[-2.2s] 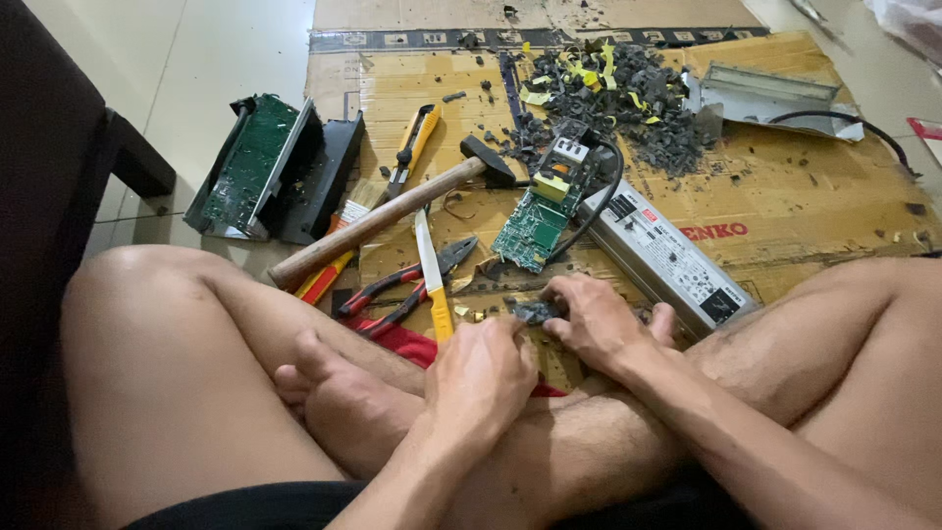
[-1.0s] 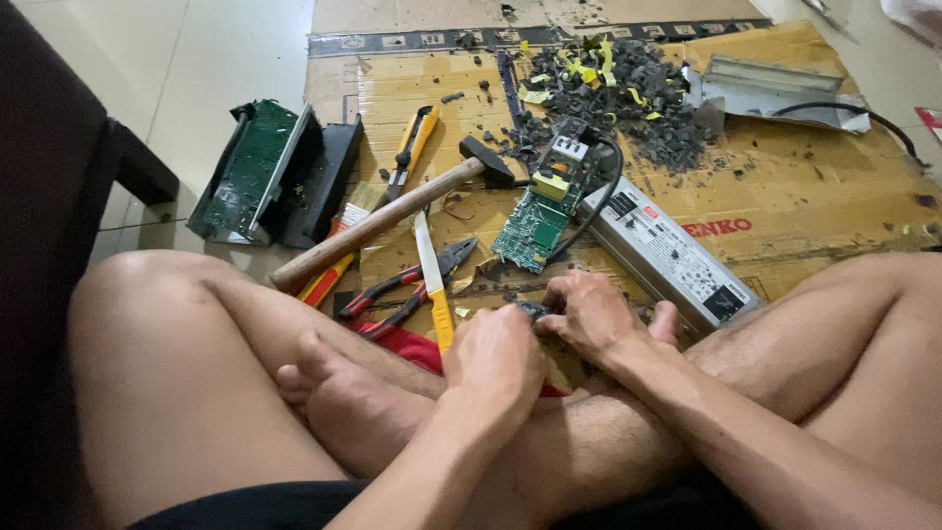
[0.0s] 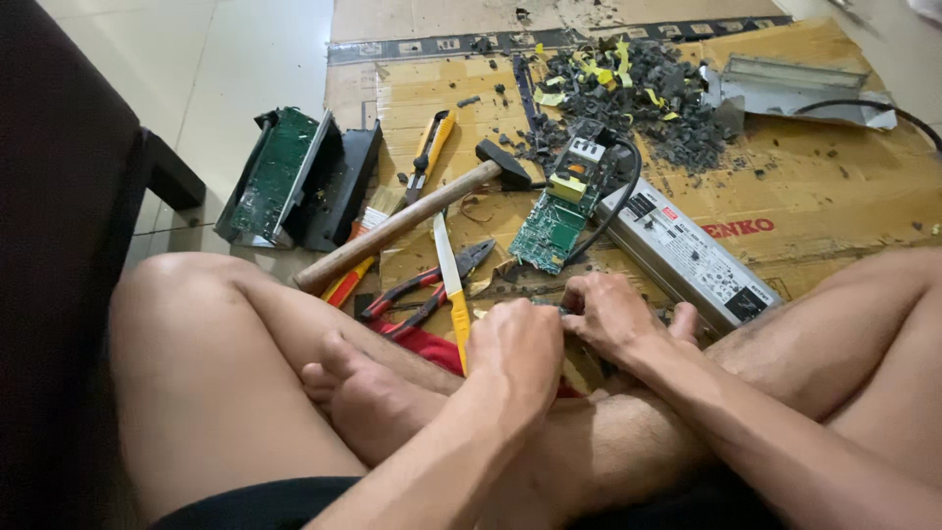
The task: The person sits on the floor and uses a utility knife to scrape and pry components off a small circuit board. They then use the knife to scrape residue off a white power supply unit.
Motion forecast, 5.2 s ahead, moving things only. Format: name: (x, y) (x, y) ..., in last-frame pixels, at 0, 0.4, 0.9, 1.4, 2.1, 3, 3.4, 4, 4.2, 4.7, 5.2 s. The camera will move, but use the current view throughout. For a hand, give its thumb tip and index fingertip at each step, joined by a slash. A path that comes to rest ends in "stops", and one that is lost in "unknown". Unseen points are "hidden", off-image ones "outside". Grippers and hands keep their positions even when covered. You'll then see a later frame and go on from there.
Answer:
left hand: (542, 334)/(543, 341) (546, 332)/(535, 336) (537, 317)/(543, 328) (543, 309)/(533, 314) (562, 310)/(543, 313) (541, 303)/(540, 309) (532, 309)/(529, 319) (544, 325)/(538, 331) (544, 326)/(537, 331) (556, 326)/(550, 342) (544, 326)/(550, 340)

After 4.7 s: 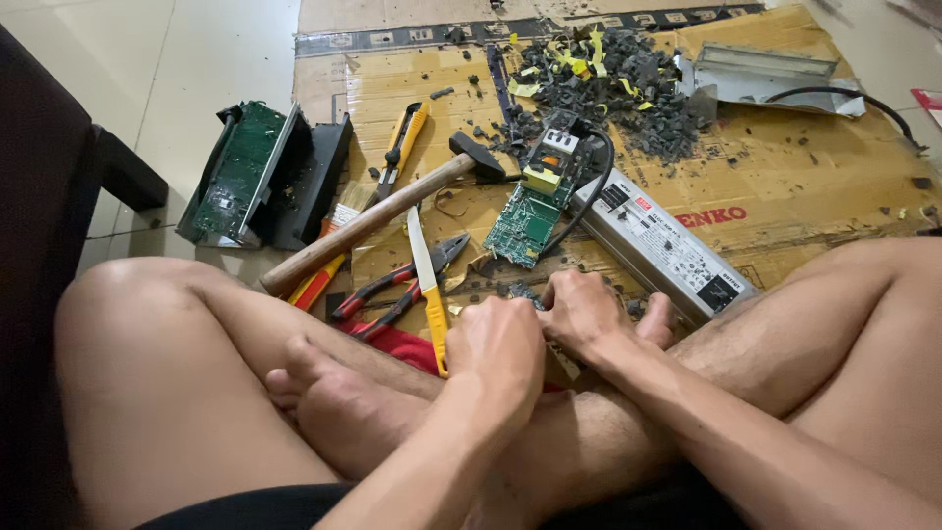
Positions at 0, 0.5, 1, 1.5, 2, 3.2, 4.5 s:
small dark circuit board: (524, 296) (525, 296) (522, 294) (522, 294) (520, 291) (498, 330) (522, 302)
left hand: (524, 322)/(519, 338) (513, 323)/(520, 336) (510, 335)/(519, 345) (523, 312)/(524, 332) (535, 321)/(521, 339) (464, 341)/(480, 341) (491, 327)/(504, 338)
right hand: (534, 320)/(535, 318) (540, 314)/(538, 320) (537, 316)/(537, 319) (530, 314)/(539, 319) (537, 308)/(539, 310) (536, 312)/(516, 293) (516, 324)/(537, 315)

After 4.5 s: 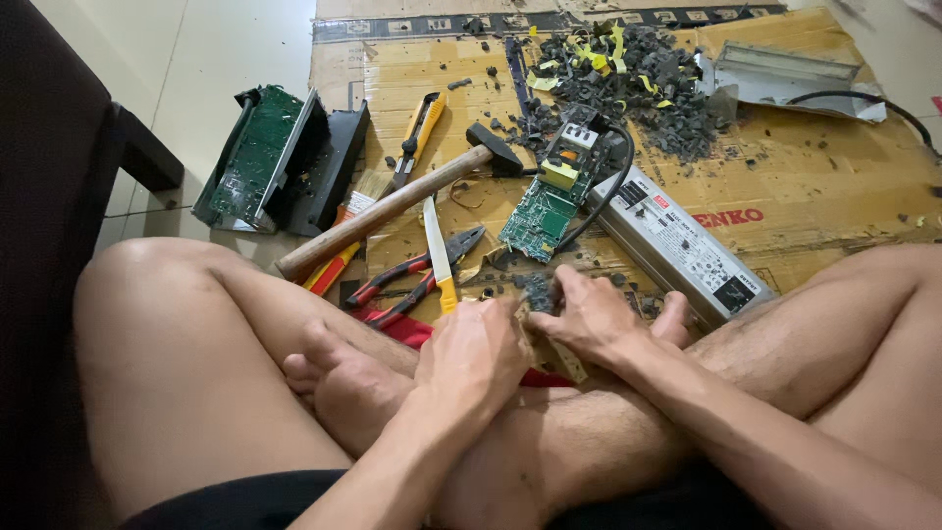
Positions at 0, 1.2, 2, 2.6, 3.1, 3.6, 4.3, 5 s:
small dark circuit board: (540, 294) (562, 279) (545, 296) (537, 296) (534, 298) (529, 299) (529, 297) (530, 286)
flathead screwdriver with amber handle: hidden hidden hidden hidden hidden (510, 311) (517, 293) (509, 305)
left hand: (510, 318)/(521, 330) (536, 293)/(533, 304) (514, 288)/(504, 297) (506, 298)/(497, 306) (501, 302)/(493, 307) (507, 332)/(520, 344) (510, 310)/(522, 308) (504, 320)/(514, 327)
right hand: (531, 317)/(551, 309) (542, 291)/(551, 289) (540, 311)/(545, 295) (544, 314)/(545, 296) (539, 315)/(542, 295) (539, 318)/(542, 299) (561, 305)/(551, 297) (558, 287)/(544, 269)

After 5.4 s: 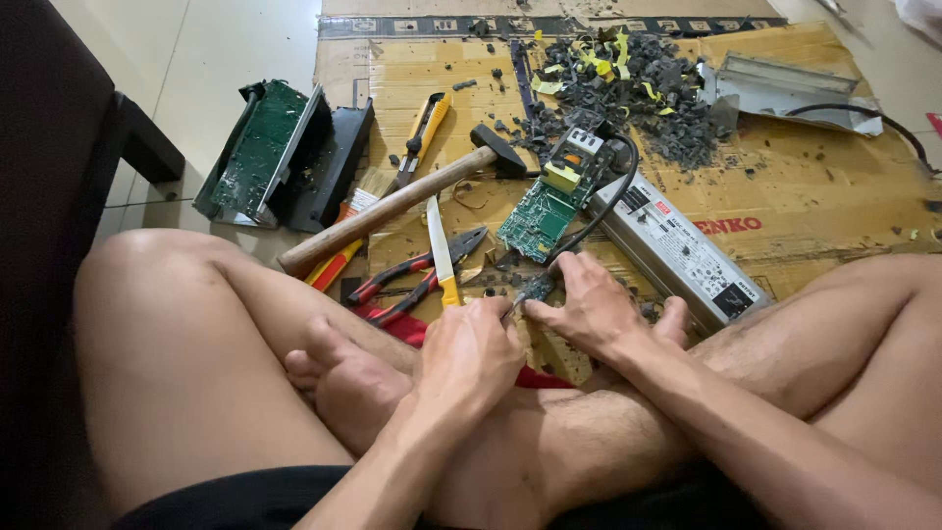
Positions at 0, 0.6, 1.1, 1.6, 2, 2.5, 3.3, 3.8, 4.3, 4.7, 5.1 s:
left hand: (507, 318)/(515, 330) (522, 317)/(508, 327) (500, 318)/(508, 335) (499, 320)/(503, 328) (498, 313)/(512, 324) (506, 323)/(521, 340) (493, 336)/(507, 350) (500, 342)/(511, 347) (505, 323)/(514, 340) (503, 319)/(519, 328) (495, 326)/(507, 337)
right hand: (527, 308)/(555, 281) (530, 315)/(542, 276) stops

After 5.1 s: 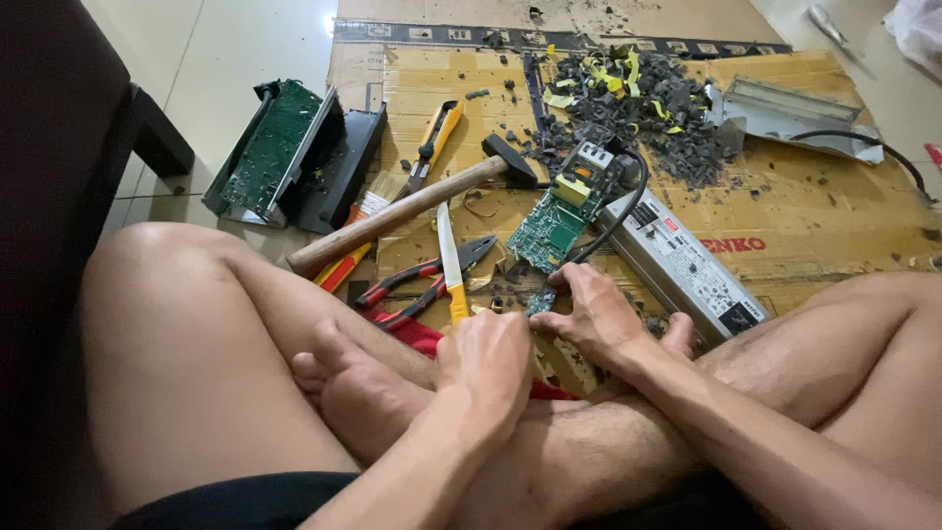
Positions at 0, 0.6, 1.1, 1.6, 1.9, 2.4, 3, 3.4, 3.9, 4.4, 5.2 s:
small dark circuit board: (540, 302) (537, 315) (535, 315) (535, 312) (531, 311) (533, 305) (528, 308) (559, 289) (559, 295) (596, 290) (584, 287)
yellow-handled knife: (452, 274) (452, 274) (452, 274) (452, 274) (452, 274) (452, 274) (452, 274) (454, 279) (488, 185) hidden hidden
flathead screwdriver with amber handle: hidden hidden hidden (534, 317) (535, 314) (531, 307) (525, 300) (521, 294) (549, 332) stops
left hand: (506, 336)/(517, 347) (516, 335)/(526, 350) (512, 336)/(520, 360) (514, 324)/(527, 323) (514, 322)/(521, 315) (534, 316)/(529, 320) (507, 314)/(510, 328) (482, 283)/(452, 259) (502, 211)/(505, 206) (590, 270)/(587, 274) (573, 278)/(576, 288)
right hand: (529, 315)/(550, 281) (537, 332)/(553, 315) (533, 331)/(554, 318) (534, 326)/(549, 302) (536, 326)/(552, 312) (537, 319)/(547, 311) (533, 326)/(549, 311) (556, 304)/(570, 314) (566, 297)/(566, 301) (589, 292)/(592, 283) (583, 286)/(594, 286)

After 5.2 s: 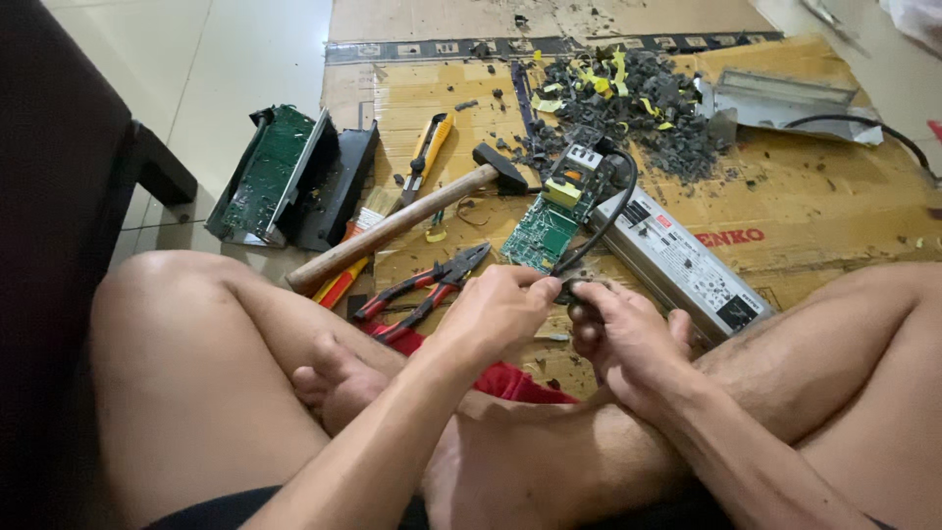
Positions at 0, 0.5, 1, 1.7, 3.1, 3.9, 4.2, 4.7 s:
yellow-handled knife: hidden hidden hidden (454, 372) (558, 274) (539, 287) (544, 294) (553, 303)
left hand: (556, 282)/(563, 291) (549, 276)/(551, 274) (542, 266)/(541, 278) (536, 251)/(541, 255) (562, 280)/(565, 264) (555, 282)/(562, 269) (557, 273)/(574, 271) (569, 325)/(566, 335)
right hand: (572, 289)/(584, 288) (560, 273)/(559, 280) (580, 272)/(583, 283) (578, 280)/(588, 283) (581, 283)/(588, 278) (580, 282)/(586, 279) (580, 277)/(583, 275) (644, 233)/(653, 238)

